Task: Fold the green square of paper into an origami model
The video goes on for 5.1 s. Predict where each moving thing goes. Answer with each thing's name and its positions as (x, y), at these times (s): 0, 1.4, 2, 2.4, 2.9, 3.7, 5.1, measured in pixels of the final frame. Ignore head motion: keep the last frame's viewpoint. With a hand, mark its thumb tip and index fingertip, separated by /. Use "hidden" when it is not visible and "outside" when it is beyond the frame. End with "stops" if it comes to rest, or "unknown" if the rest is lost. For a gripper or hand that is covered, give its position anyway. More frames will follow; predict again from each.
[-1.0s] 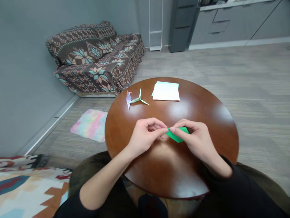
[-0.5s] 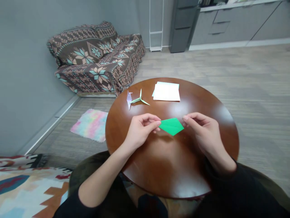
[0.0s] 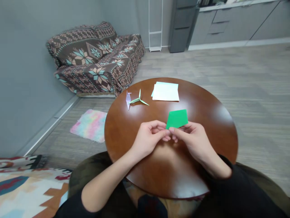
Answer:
folded green origami paper: (177, 119) (164, 123) (160, 129) (162, 127) (162, 127) (167, 131) (163, 120)
left hand: (174, 133)/(170, 130) (166, 129)/(167, 121) (163, 127)/(163, 125) (165, 133)/(165, 123) (165, 132)/(163, 123) (170, 138)/(165, 134) (164, 126)/(165, 123)
right hand: (170, 128)/(172, 132) (163, 132)/(169, 128) (161, 131)/(163, 132) (164, 126)/(163, 119) (164, 127)/(166, 128) (165, 128)/(168, 129) (171, 123)/(172, 122)

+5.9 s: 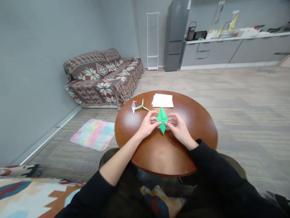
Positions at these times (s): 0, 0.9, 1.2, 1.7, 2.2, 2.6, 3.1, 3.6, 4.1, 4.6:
left hand: (163, 123)/(158, 115) (160, 123)/(157, 115) (161, 122)/(157, 116) (162, 123)/(159, 115) (162, 122)/(160, 116) (159, 118)/(158, 118) (160, 121)/(160, 120) (161, 123)/(161, 122) (163, 123)/(161, 125) (161, 119)/(158, 121)
right hand: (164, 122)/(168, 119) (166, 122)/(168, 122) (166, 122)/(169, 121) (165, 123)/(167, 117) (164, 123)/(166, 119) (165, 123)/(164, 121) (165, 122)/(165, 123) (162, 124)/(163, 129) (164, 123)/(164, 127) (161, 123)/(161, 128)

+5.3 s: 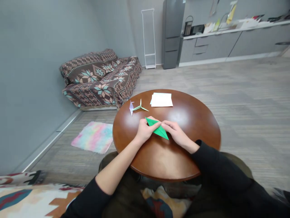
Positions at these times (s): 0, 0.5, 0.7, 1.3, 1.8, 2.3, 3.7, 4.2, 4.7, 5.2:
folded green origami paper: (157, 128) (160, 131) (162, 124) (163, 124) (157, 119) (163, 124) (162, 124) (162, 122) (160, 120) (162, 123)
left hand: (162, 123)/(160, 125) (162, 123)/(159, 125) (164, 124)/(162, 122) (163, 124)/(159, 127) (156, 118)/(153, 124) (164, 126)/(159, 128) (161, 121)/(160, 124) (163, 125)/(162, 124) (162, 125)/(161, 123) (162, 128)/(163, 119)
right hand: (161, 125)/(162, 132) (159, 127)/(161, 130) (163, 122)/(163, 126) (162, 124)/(165, 128) (166, 119)/(167, 122) (162, 125)/(162, 127) (163, 123)/(166, 126) (164, 126)/(165, 127) (169, 124)/(165, 123) (165, 127)/(163, 125)

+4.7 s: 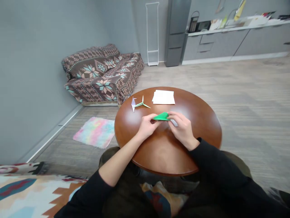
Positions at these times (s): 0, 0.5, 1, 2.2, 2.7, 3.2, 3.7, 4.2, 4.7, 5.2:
folded green origami paper: (162, 117) (164, 120) (162, 122) (166, 119) (164, 126) (164, 127) (162, 128) (161, 121) (163, 123) (162, 120)
left hand: (164, 121)/(162, 119) (163, 124)/(165, 115) (165, 121)/(162, 123) (163, 120)/(162, 120) (169, 129)/(166, 128) (169, 129)/(167, 129) (169, 128)/(164, 128) (165, 121)/(163, 121) (165, 122)/(162, 122) (161, 117)/(158, 118)
right hand: (170, 120)/(166, 120) (166, 124)/(165, 122) (163, 122)/(164, 120) (168, 118)/(172, 115) (165, 120)/(168, 123) (170, 115)/(172, 118) (165, 120)/(168, 123) (168, 116)/(169, 118) (164, 119)/(166, 122) (165, 119)/(167, 122)

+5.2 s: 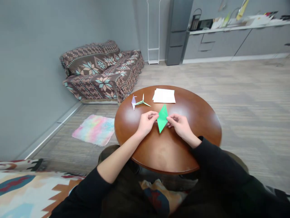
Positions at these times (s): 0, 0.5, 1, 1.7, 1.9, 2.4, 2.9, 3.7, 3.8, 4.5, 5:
left hand: (161, 115)/(159, 116) (163, 117)/(160, 114) (164, 118)/(165, 116) (168, 123)/(166, 117) (164, 117)/(164, 116) (164, 118)/(162, 116) (159, 114)/(157, 109) (162, 122)/(162, 126) (162, 122)/(162, 125) (161, 121)/(162, 124) (163, 121)/(162, 121)
right hand: (165, 117)/(167, 121) (164, 121)/(167, 122) (164, 120)/(166, 122) (164, 120)/(167, 122) (165, 119)/(166, 122) (166, 118)/(169, 110) (169, 117)/(170, 117) (168, 124)/(168, 127) (168, 122)/(169, 126) (171, 124)/(171, 127) (169, 127)/(171, 130)

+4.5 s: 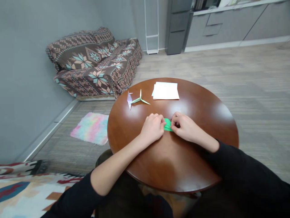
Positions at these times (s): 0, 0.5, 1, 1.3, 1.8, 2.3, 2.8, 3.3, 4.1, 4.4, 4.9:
folded green origami paper: (167, 125) (167, 125) (167, 127) (167, 127) (167, 127) (164, 137) (165, 139) (165, 139) (165, 139) (167, 147) (167, 152)
left hand: (163, 123)/(163, 125) (165, 122)/(163, 123) (167, 128)/(167, 126) (169, 132)/(168, 124) (167, 133)/(168, 123) (165, 143)/(160, 143) (166, 141)/(163, 143) (164, 138)/(162, 142) (163, 138)/(170, 138) (166, 146)/(172, 142) (171, 151)/(174, 143)
right hand: (174, 126)/(174, 130) (172, 129)/(175, 134) (169, 125)/(169, 127) (168, 124)/(169, 128) (167, 125)/(170, 127) (174, 140)/(175, 142) (176, 138)/(176, 141) (175, 136)/(175, 140) (176, 136)/(175, 137) stops

